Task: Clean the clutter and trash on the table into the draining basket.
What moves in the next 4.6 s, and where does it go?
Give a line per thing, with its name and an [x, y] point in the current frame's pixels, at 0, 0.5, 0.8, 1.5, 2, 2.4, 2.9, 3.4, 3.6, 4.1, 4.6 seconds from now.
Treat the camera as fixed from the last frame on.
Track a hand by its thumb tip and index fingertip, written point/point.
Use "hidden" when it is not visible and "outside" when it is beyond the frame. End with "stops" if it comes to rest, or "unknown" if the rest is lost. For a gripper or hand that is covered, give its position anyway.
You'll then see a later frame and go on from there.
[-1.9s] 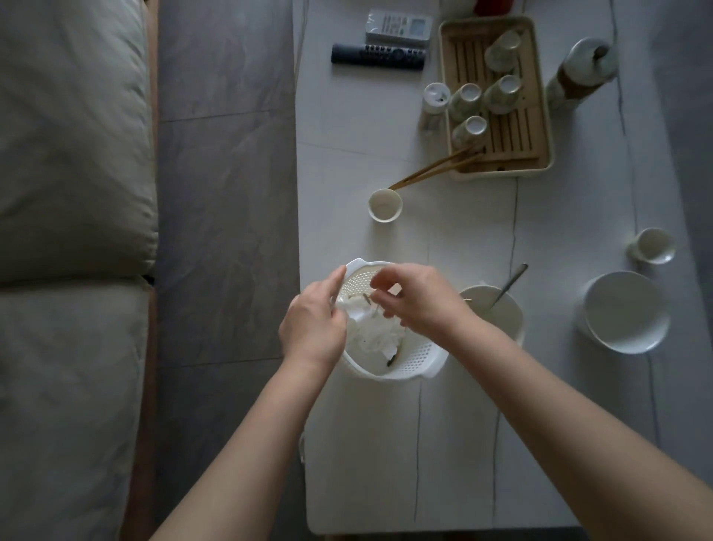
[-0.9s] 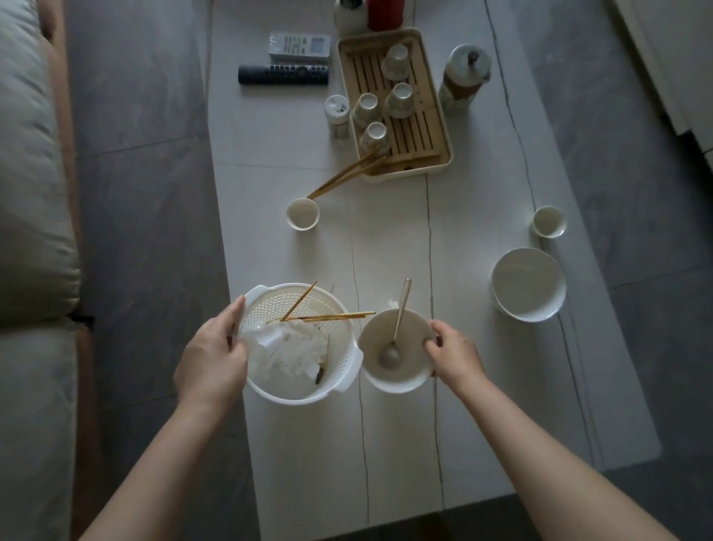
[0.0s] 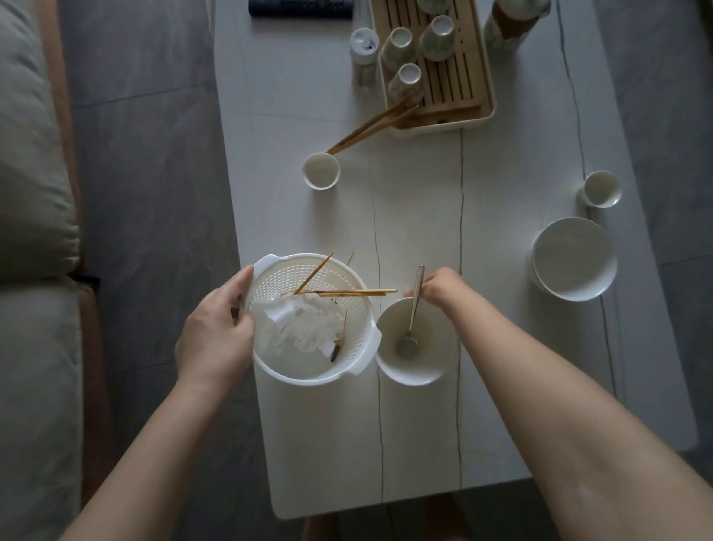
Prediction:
white plastic draining basket: [311, 319] [306, 318] [289, 319] [241, 325] [237, 326] [238, 332] [255, 376] hidden hidden hidden hidden
small white tissue scrap: [409, 293] [418, 257] [377, 238] hidden hidden hidden hidden hidden hidden hidden hidden
left hand: [250, 307]/[251, 263] [250, 306]/[252, 261] [234, 306]/[236, 261] [201, 312]/[201, 268] [199, 313]/[199, 268] [203, 317]/[200, 272] [203, 377]/[185, 312] outside unknown
right hand: [406, 295]/[421, 290] [426, 250]/[431, 246] [390, 220]/[384, 216] [344, 266]/[344, 261] [340, 263]/[344, 260] [351, 261]/[355, 250] [269, 381]/[257, 369] unknown

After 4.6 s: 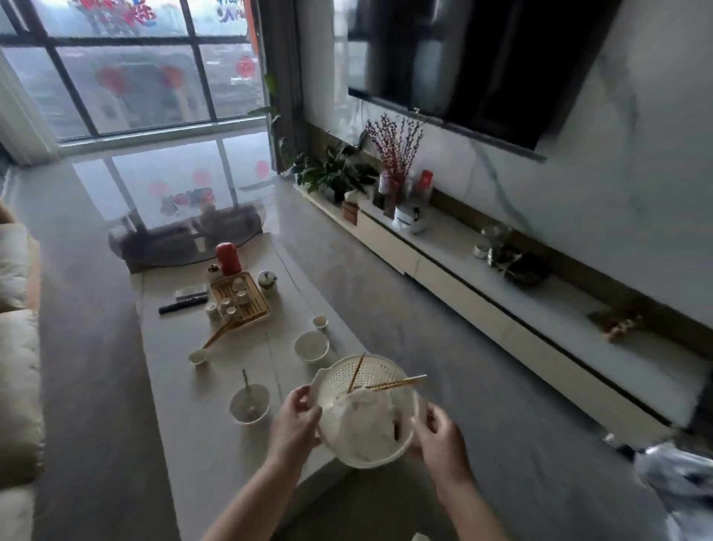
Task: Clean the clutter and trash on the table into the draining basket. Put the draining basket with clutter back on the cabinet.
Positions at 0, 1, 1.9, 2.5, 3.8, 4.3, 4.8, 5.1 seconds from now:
white plastic draining basket: [367, 411] [628, 326] [693, 312] [677, 348] [701, 315] hidden hidden hidden
left hand: [322, 405]/[315, 386] [571, 318]/[578, 312] [657, 307]/[647, 304] [646, 346]/[636, 344] [612, 307]/[595, 308] [524, 299]/[510, 304] [437, 336]/[429, 347] [411, 330]/[404, 342]
right hand: [409, 421]/[407, 409] [655, 356]/[657, 348] [712, 342]/[709, 340] [691, 377]/[694, 369] [626, 312]/[619, 313] [530, 300]/[521, 298] [447, 318]/[437, 319] [416, 321]/[405, 323]

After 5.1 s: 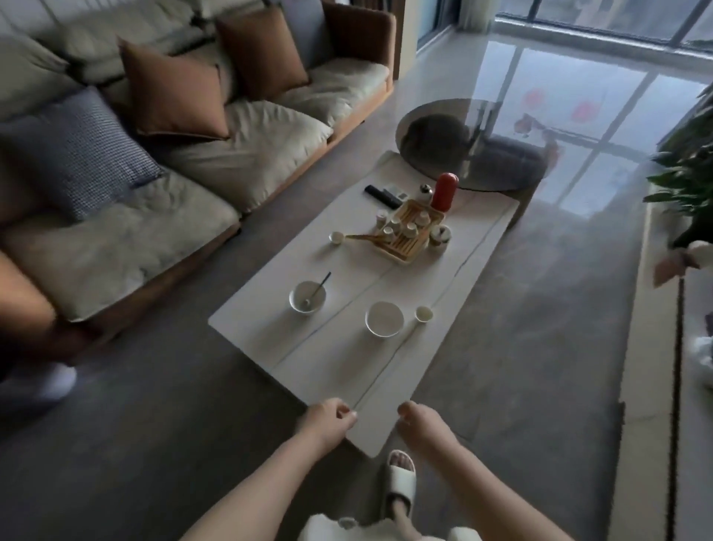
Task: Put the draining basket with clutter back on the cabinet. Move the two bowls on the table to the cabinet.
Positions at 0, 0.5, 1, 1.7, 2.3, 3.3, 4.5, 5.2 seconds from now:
white bowl with metal spoon: [308, 298] [308, 298] [308, 298] [306, 296] [323, 304] [480, 411] outside outside
empty white bowl: [384, 319] [384, 319] [384, 319] [384, 321] [387, 325] [548, 488] outside outside
left hand: [358, 411]/[350, 409] [351, 362]/[343, 364] [314, 325]/[308, 332] [310, 312]/[315, 320] [319, 323]/[320, 321] [451, 417]/[458, 417] outside outside
right hand: [398, 419]/[397, 405] [397, 349]/[397, 347] [381, 332]/[385, 341] [376, 336]/[372, 339] [382, 341]/[380, 342] [532, 514]/[534, 508] outside outside

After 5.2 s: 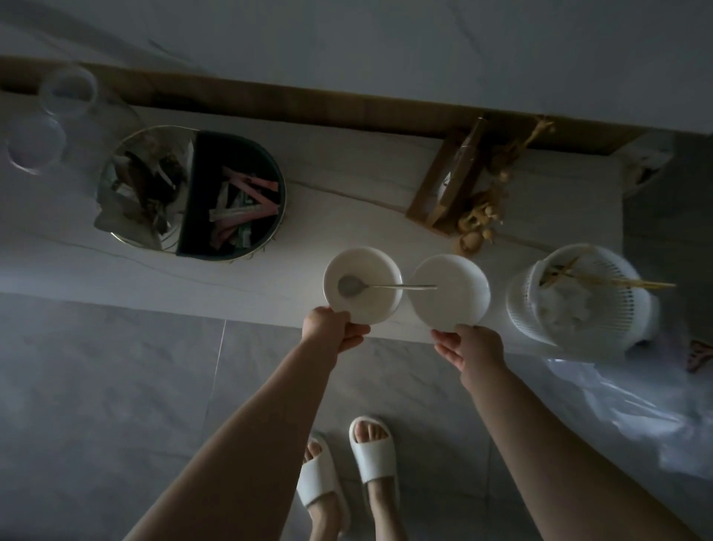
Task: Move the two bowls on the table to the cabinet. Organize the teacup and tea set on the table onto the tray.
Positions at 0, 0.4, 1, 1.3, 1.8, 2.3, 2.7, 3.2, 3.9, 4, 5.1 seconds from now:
left hand: [342, 319]/[350, 312] [348, 310]/[355, 303] [358, 307]/[353, 304] [344, 351]/[338, 340] outside outside unknown
right hand: [453, 331]/[447, 326] [454, 326]/[451, 319] [447, 326]/[444, 329] [408, 351]/[410, 340] [163, 528]/[195, 467] outside unknown

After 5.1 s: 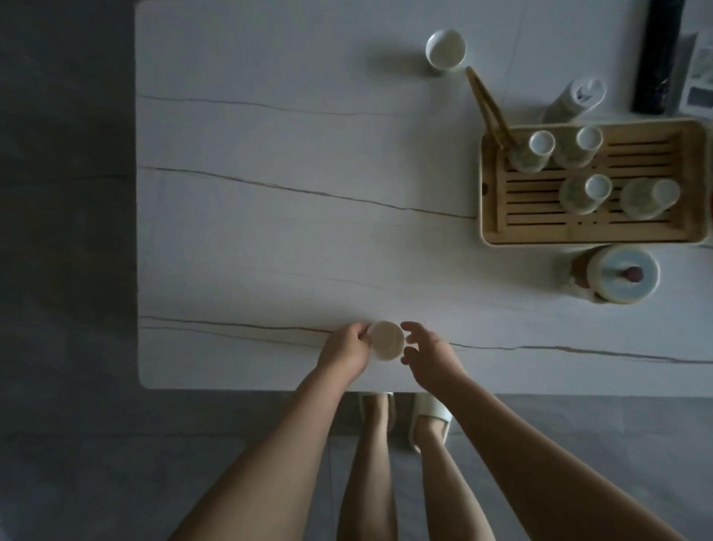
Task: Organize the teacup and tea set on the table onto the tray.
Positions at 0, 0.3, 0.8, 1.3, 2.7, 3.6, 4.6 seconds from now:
small white teacup: [384, 340] [399, 320] [485, 245] [534, 201] [527, 207] stops
small white teacup: [444, 51] [444, 51] [444, 51] [444, 51] [444, 51] [464, 47] [537, 144]
left hand: [366, 328]/[371, 324] [385, 297]/[388, 302] [479, 215]/[477, 222] [533, 215]/[531, 177] [433, 202]/[427, 124] [422, 200]/[425, 125] [422, 193]/[436, 144]
right hand: [411, 348]/[402, 325] [420, 322]/[412, 306] [508, 226]/[502, 230] [547, 214]/[549, 184] [464, 93]/[465, 61] [452, 73]/[460, 3] [531, 155]/[543, 120]

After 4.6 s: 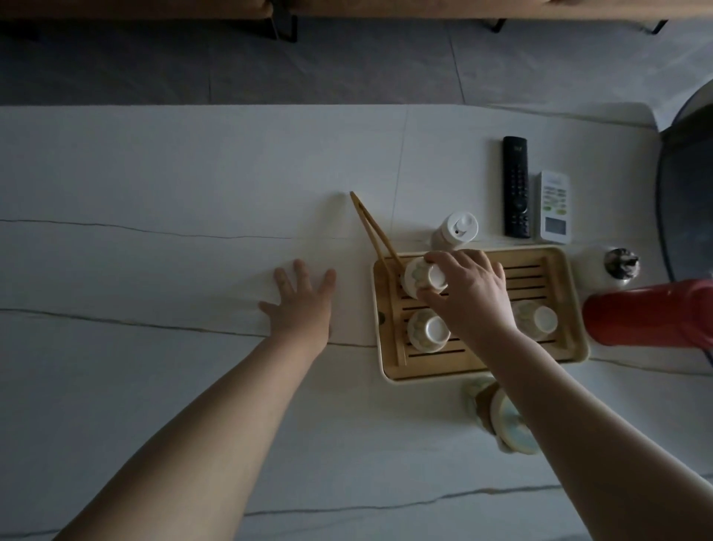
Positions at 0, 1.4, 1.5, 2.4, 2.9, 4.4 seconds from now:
wooden tea tongs: [377, 234] [376, 226] [380, 226] [535, 253] [627, 310] [398, 308]
left hand: [319, 320]/[330, 267] [356, 260]/[397, 236] [362, 255]/[392, 239] [502, 272]/[538, 251] [524, 341]/[558, 309] [390, 335]/[378, 291]
right hand: [420, 288]/[427, 253] [417, 280]/[430, 257] [417, 281]/[429, 256] [523, 295]/[529, 273] [614, 333]/[612, 326] [398, 360]/[411, 348]

